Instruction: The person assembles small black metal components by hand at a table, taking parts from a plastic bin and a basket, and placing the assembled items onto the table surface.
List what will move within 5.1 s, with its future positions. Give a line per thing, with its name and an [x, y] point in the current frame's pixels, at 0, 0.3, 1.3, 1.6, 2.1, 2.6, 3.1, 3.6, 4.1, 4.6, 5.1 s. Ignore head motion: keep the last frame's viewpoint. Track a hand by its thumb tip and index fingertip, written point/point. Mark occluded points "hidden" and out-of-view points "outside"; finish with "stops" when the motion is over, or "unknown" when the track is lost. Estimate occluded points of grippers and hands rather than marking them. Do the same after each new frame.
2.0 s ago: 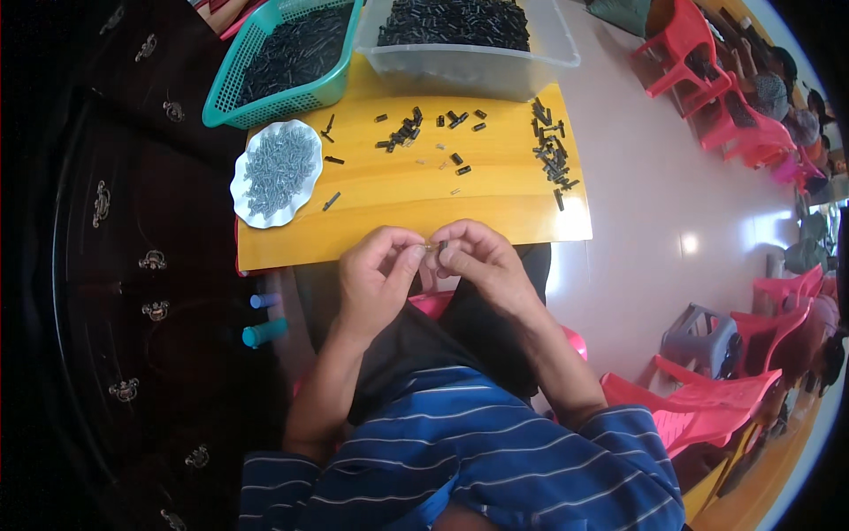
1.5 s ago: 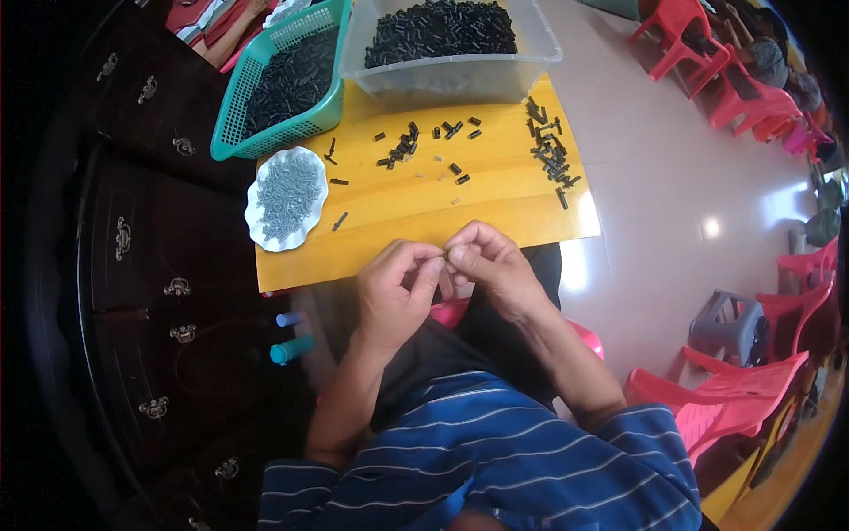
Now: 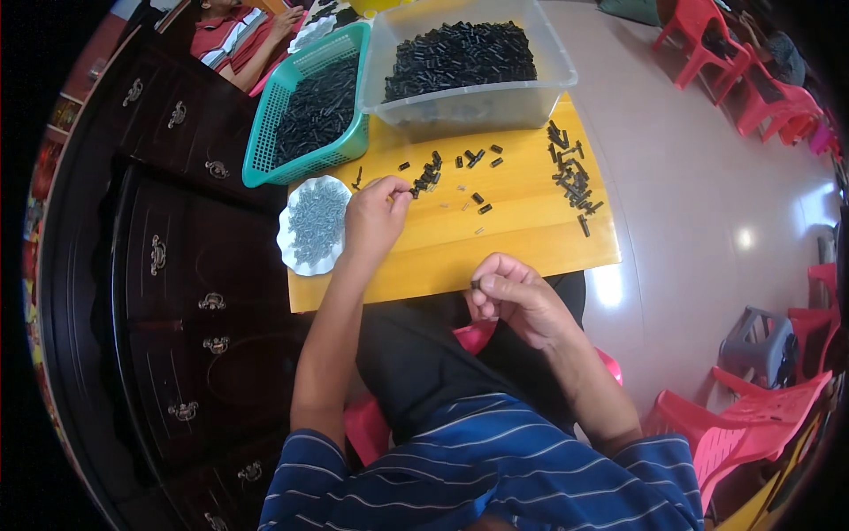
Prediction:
black cylindrical sleeve: [476, 284] [475, 283] [470, 286] [472, 281] [463, 286] [464, 287] [460, 286] [465, 280] [463, 274] [461, 272] [461, 280]
thin black pin: hidden hidden hidden hidden [443, 282] [456, 286] [455, 286] [458, 277] [457, 270] [456, 268] hidden
left hand: [406, 192]/[403, 185] [415, 164]/[415, 158] [433, 153]/[432, 150] [409, 176]/[410, 171] [435, 286]/[434, 273] [447, 286]/[448, 279] [451, 281]/[451, 279] [453, 276]/[459, 266] [449, 262]/[454, 261] [447, 263]/[451, 259] [455, 273]/[449, 277]
right hand: [485, 275]/[481, 279] [486, 275]/[480, 276] [481, 276]/[475, 278] [484, 274]/[476, 274] [476, 278]/[472, 280] [473, 278]/[472, 281] [467, 286]/[468, 285] [482, 275]/[475, 278] [476, 272]/[472, 274] [476, 269]/[471, 269] [472, 276]/[470, 279]

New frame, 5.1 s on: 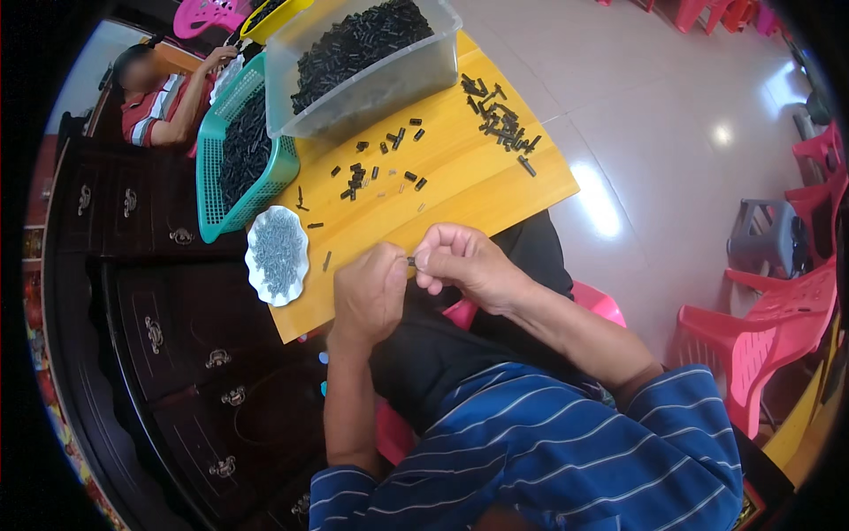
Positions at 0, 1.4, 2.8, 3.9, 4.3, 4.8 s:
black cylindrical sleeve: [411, 262] hidden hidden [426, 244] [422, 248] hidden
left hand: [403, 256]/[400, 263] [401, 257]/[392, 236] [415, 257]/[408, 232] [429, 245]/[418, 232] [427, 249]/[419, 232] [429, 260]/[417, 227]
right hand: [421, 254]/[421, 257] [407, 250]/[399, 255] [409, 247]/[402, 264] [451, 236]/[422, 239] [450, 233]/[422, 242] [433, 239]/[415, 245]

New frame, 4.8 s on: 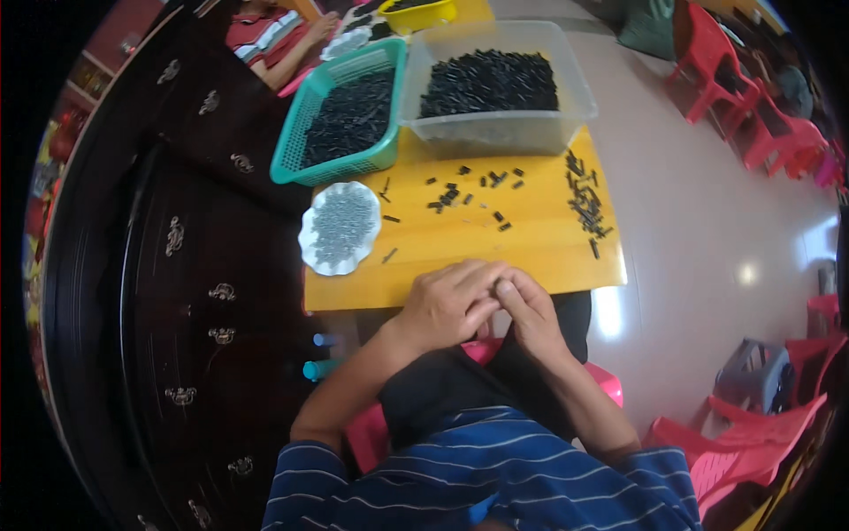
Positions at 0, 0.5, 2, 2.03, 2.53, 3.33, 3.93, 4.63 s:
left hand: [493, 293]/[499, 262] [363, 176]/[360, 151] [485, 287]/[491, 277] [479, 279]/[485, 268] [460, 222]/[461, 215] [470, 282]/[471, 275] [467, 284]/[466, 272] [472, 289]/[471, 273]
right hand: [504, 277]/[484, 276] [469, 310]/[465, 321] [496, 279]/[492, 280] [497, 280]/[492, 280] [489, 288]/[482, 279] [496, 282]/[488, 275] [494, 292]/[489, 282] [492, 288]/[488, 284]

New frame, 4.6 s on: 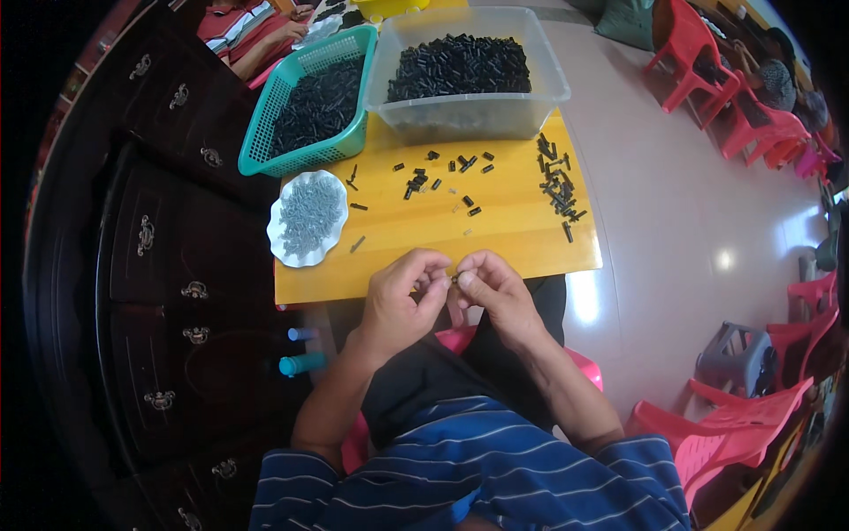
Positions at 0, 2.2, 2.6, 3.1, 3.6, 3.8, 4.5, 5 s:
black cylindrical sleeve: [456, 277] [451, 286] [454, 283] [455, 279] [454, 278] [453, 279] [440, 276] [430, 274]
left hand: [443, 274]/[442, 259] [412, 154]/[413, 149] [424, 151]/[422, 146] [415, 195]/[419, 186] [437, 278]/[441, 265] [437, 278]/[441, 266] [435, 281]/[440, 272] [434, 281]/[440, 257]
right hand: [465, 273]/[460, 269] [461, 279]/[457, 278] [464, 279]/[460, 277] [465, 272]/[462, 273] [463, 274]/[462, 276] [463, 275]/[462, 277] [453, 288]/[446, 280] [439, 275]/[433, 277]

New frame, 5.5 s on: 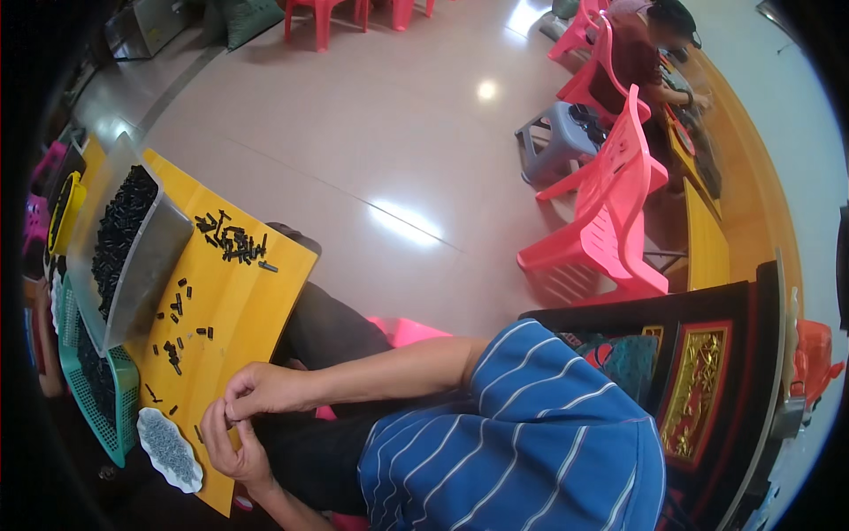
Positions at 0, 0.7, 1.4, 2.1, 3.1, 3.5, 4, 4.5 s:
black cylindrical sleeve: [177, 372] [177, 372] [177, 372] [177, 372] [218, 384] [238, 389] [245, 395] hidden
left hand: [237, 411]/[218, 398] [242, 409]/[224, 400] [250, 408]/[228, 403] [243, 419]/[234, 409] [186, 373]/[181, 373] [234, 397]/[228, 393] [205, 376]/[197, 371] [187, 352]/[182, 349]
right hand: [230, 412]/[234, 416] [233, 412]/[243, 413] [243, 393]/[242, 410] [248, 398]/[260, 406] [249, 412]/[252, 413] [242, 390]/[243, 388] [237, 382]/[241, 384] [248, 390]/[250, 391]

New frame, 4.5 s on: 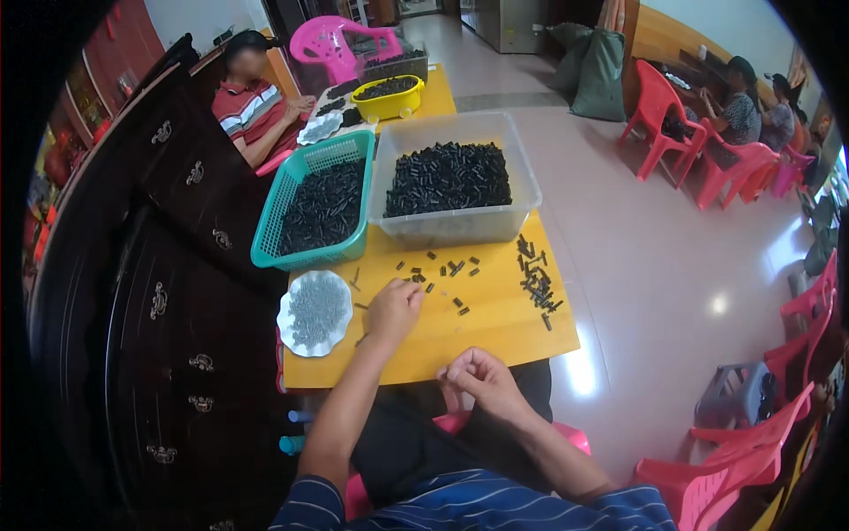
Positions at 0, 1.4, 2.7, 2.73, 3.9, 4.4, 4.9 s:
left hand: [418, 291]/[417, 286] [442, 375]/[440, 368] [436, 375]/[431, 375] [436, 374]/[431, 375] [436, 374]/[434, 370] stops

